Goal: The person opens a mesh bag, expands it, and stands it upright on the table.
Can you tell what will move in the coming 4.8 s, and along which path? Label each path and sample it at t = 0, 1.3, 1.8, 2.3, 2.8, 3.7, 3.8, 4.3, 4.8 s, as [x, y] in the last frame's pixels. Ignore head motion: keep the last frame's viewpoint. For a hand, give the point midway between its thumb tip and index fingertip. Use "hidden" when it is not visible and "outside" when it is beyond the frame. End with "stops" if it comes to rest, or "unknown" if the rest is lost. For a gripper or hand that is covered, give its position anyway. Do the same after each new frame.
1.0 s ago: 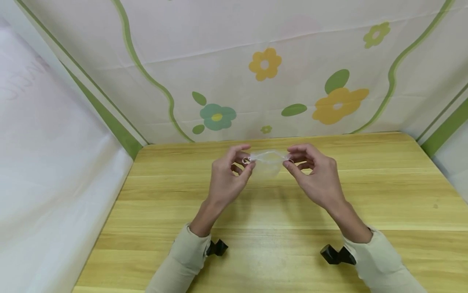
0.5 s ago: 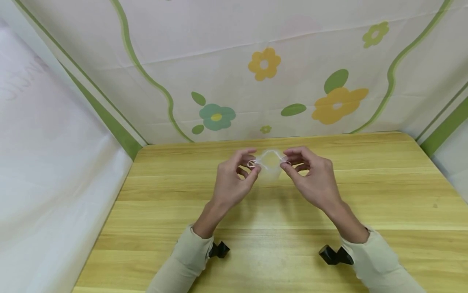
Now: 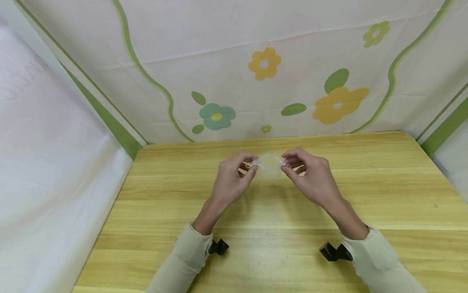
small translucent white mesh bag: [269, 165] [268, 176] [268, 178] [268, 178] [265, 178] [269, 176] [269, 176] [269, 174] [268, 172]
left hand: [258, 164] [262, 172] [263, 182] [264, 184] [260, 173] [262, 176] [262, 178] [264, 178] [258, 165]
right hand: [284, 164] [278, 173] [276, 176] [275, 178] [276, 189] [276, 181] [276, 178] [277, 173] [282, 166]

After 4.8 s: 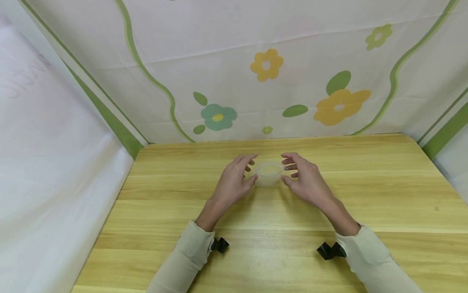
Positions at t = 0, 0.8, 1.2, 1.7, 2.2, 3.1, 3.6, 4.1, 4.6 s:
left hand: [259, 167] [259, 169] [261, 170] [257, 171] [258, 174] [257, 172] [259, 172] [263, 174] [265, 185]
right hand: [283, 167] [280, 172] [279, 173] [283, 172] [282, 177] [284, 174] [282, 173] [279, 174] [277, 178]

